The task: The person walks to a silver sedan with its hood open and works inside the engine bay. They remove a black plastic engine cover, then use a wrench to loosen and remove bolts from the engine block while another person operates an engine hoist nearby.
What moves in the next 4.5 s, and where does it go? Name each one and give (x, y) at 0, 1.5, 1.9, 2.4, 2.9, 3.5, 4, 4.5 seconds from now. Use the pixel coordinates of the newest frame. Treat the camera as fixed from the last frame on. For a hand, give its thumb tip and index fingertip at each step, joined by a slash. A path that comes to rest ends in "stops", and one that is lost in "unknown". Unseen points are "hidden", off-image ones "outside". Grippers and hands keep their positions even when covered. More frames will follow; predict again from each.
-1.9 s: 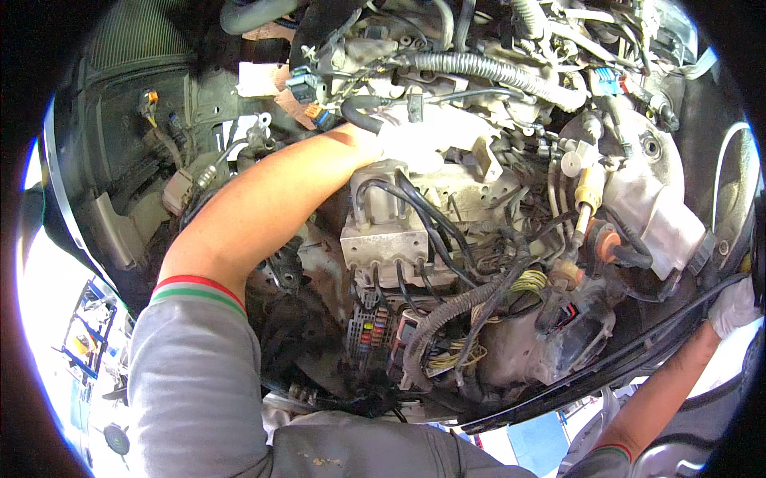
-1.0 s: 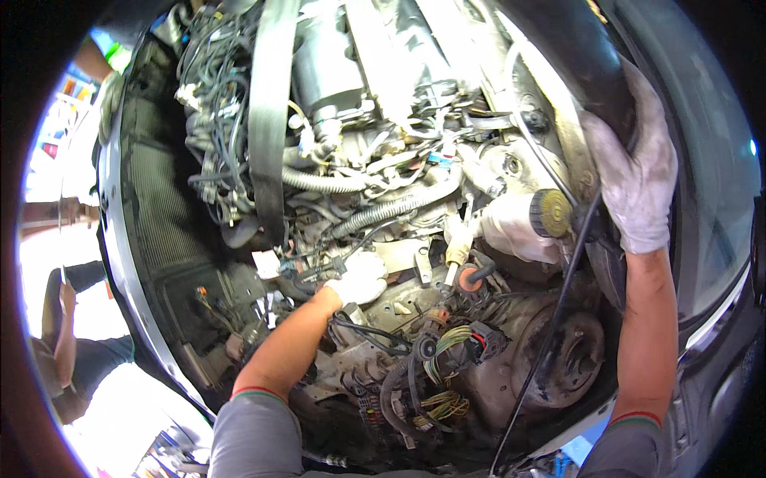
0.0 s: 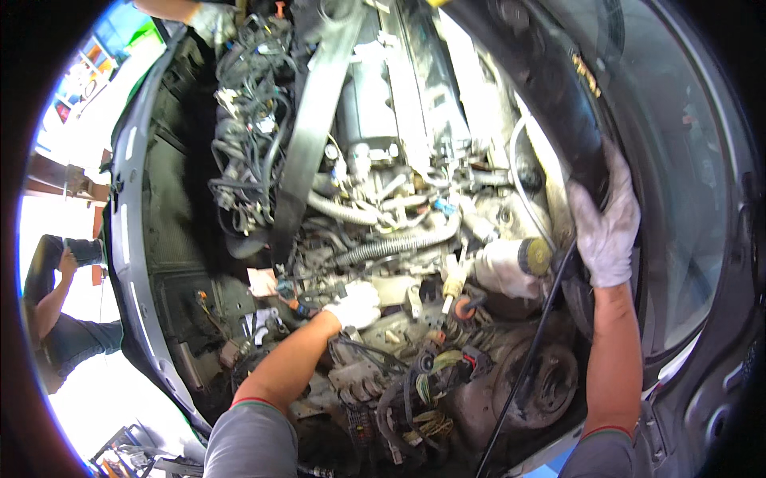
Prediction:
black and yellow corded work light: (541, 78) (581, 66) (581, 62) (582, 61) (571, 64) (585, 67) (543, 111) (600, 144)
engine and gearbox assembly: (365, 143) (378, 138) (366, 138) (358, 145) (369, 132) (367, 157) (377, 159) (376, 150)
left hand: (377, 313)/(369, 309) (389, 303)/(385, 300) (390, 304)/(385, 299) (387, 307)/(383, 301) (385, 313)/(382, 300) (383, 309)/(379, 303) (381, 316)/(380, 303) (380, 309)/(382, 279)
right hand: (575, 185)/(601, 142) (586, 178)/(619, 148) (590, 174)/(619, 142) (595, 171)/(622, 141) (589, 176)/(617, 146) (592, 171)/(622, 137) (631, 177)/(631, 150) (638, 236)/(640, 220)

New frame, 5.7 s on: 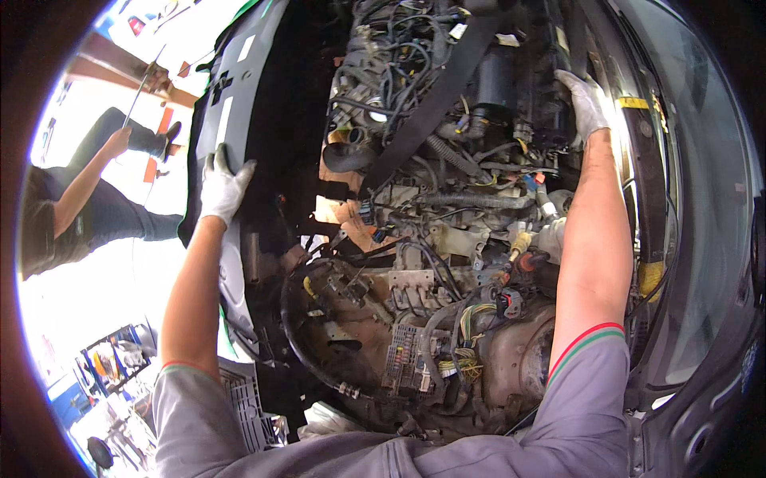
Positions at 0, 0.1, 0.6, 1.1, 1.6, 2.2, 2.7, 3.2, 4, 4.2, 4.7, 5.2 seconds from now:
black and yellow corded work light: (649, 161) (649, 161) (649, 161) (649, 161) (648, 168) (286, 42) (201, 87) (240, 117) (241, 178) (218, 150) (148, 98) (260, 33)
engine and gearbox assembly: (461, 114) (460, 114) (457, 128) (472, 109) (480, 106) (480, 106) (466, 110) (461, 106) (466, 122) (465, 110) (463, 110) (469, 103)
left hand: (250, 165)/(219, 143) (250, 162)/(219, 143) (249, 156)/(220, 138) (458, 197)/(461, 188) (542, 261)/(540, 252) (348, 102)/(331, 105) (223, 104)/(210, 116) (256, 129)/(230, 108) (244, 144)/(231, 134) (226, 116)/(206, 116) (113, 148)/(116, 125) (246, 78)/(230, 53)
right hand: (558, 72)/(556, 69) (556, 72)/(557, 68) (563, 78)/(567, 77) (538, 79)/(546, 83) (645, 210)/(659, 182) (430, 241)/(434, 161) (563, 88)/(585, 86) (568, 68)/(562, 69) (579, 75)/(579, 66) (579, 77)/(577, 69) (572, 76)/(593, 81) (572, 76)/(592, 81)

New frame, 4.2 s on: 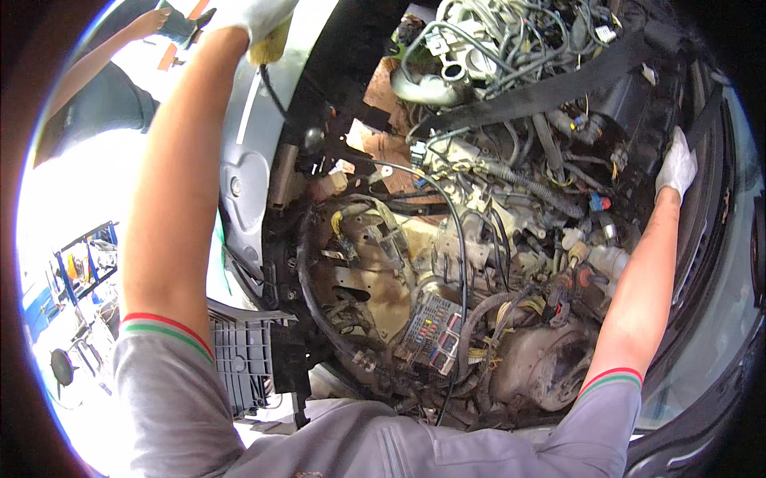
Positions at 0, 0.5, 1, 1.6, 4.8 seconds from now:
black and yellow corded work light: (273, 32) outside outside hidden outside
engine and gearbox assembly: (557, 96) (554, 94) (565, 92) (554, 92) (529, 131)
right hand: (679, 133)/(677, 123) (673, 127)/(683, 139) (674, 128)/(684, 140) (679, 126)/(680, 121) (678, 118)/(670, 123)

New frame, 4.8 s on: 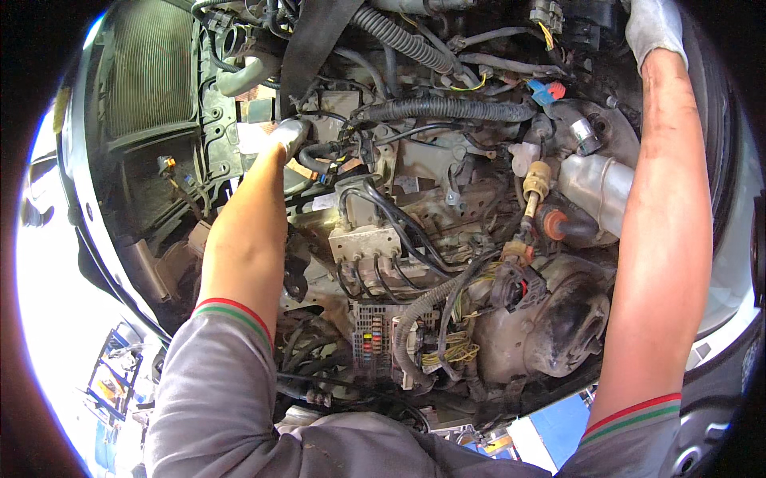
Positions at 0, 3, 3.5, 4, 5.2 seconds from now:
engine and gearbox assembly: (419, 36) hidden (373, 45) (379, 15) (373, 28)
left hand: (303, 133)/(301, 139) (343, 191)/(364, 177) (366, 165)/(345, 128) (369, 175)/(335, 147) (378, 158)/(367, 138)

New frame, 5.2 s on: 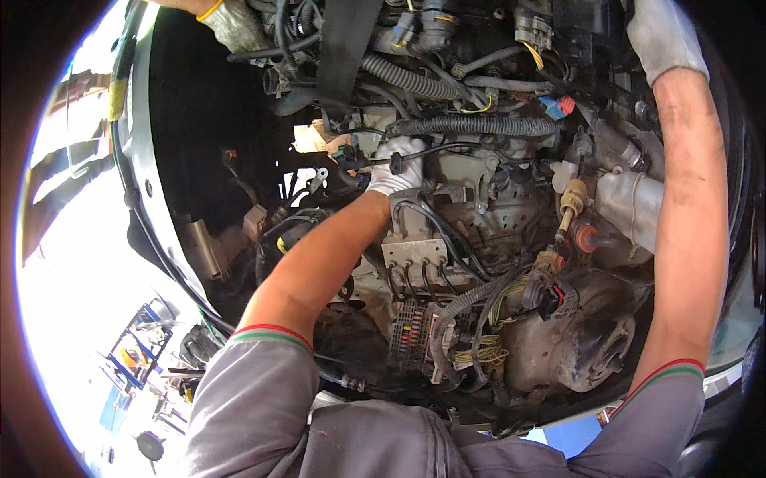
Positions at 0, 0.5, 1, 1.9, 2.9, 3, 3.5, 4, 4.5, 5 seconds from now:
engine and gearbox assembly: (425, 42) (426, 49) (452, 42) outside (415, 36) (415, 37) (417, 35) (418, 32) (433, 33) (417, 31)
left hand: (428, 166)/(419, 147) (406, 172)/(414, 161) (417, 185)/(422, 174) (427, 177)/(431, 163) (421, 172)/(430, 136) (419, 174)/(427, 137) (421, 166)/(410, 151) (391, 174)/(381, 171) (405, 180)/(399, 180) (390, 194)/(384, 189)

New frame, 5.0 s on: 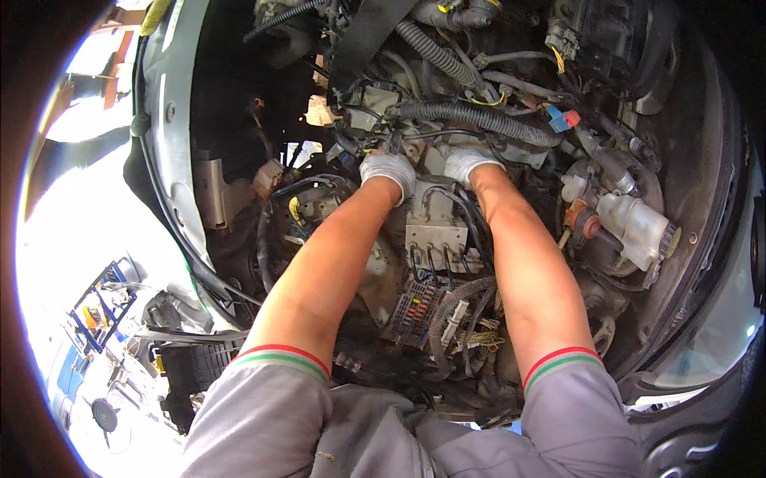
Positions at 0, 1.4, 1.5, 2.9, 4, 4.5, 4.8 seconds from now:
left hand: (401, 179)/(394, 174) (427, 205)/(447, 186) (425, 222)/(450, 197) (434, 259)/(430, 204) (442, 254)/(423, 202) (438, 254)/(429, 193) (447, 254)/(434, 198)
right hand: (443, 161)/(445, 149) (450, 167)/(450, 165) (453, 167)/(452, 164) (449, 176)/(448, 169) (451, 173)/(451, 167) (439, 172)/(440, 163) (447, 171)/(452, 171)

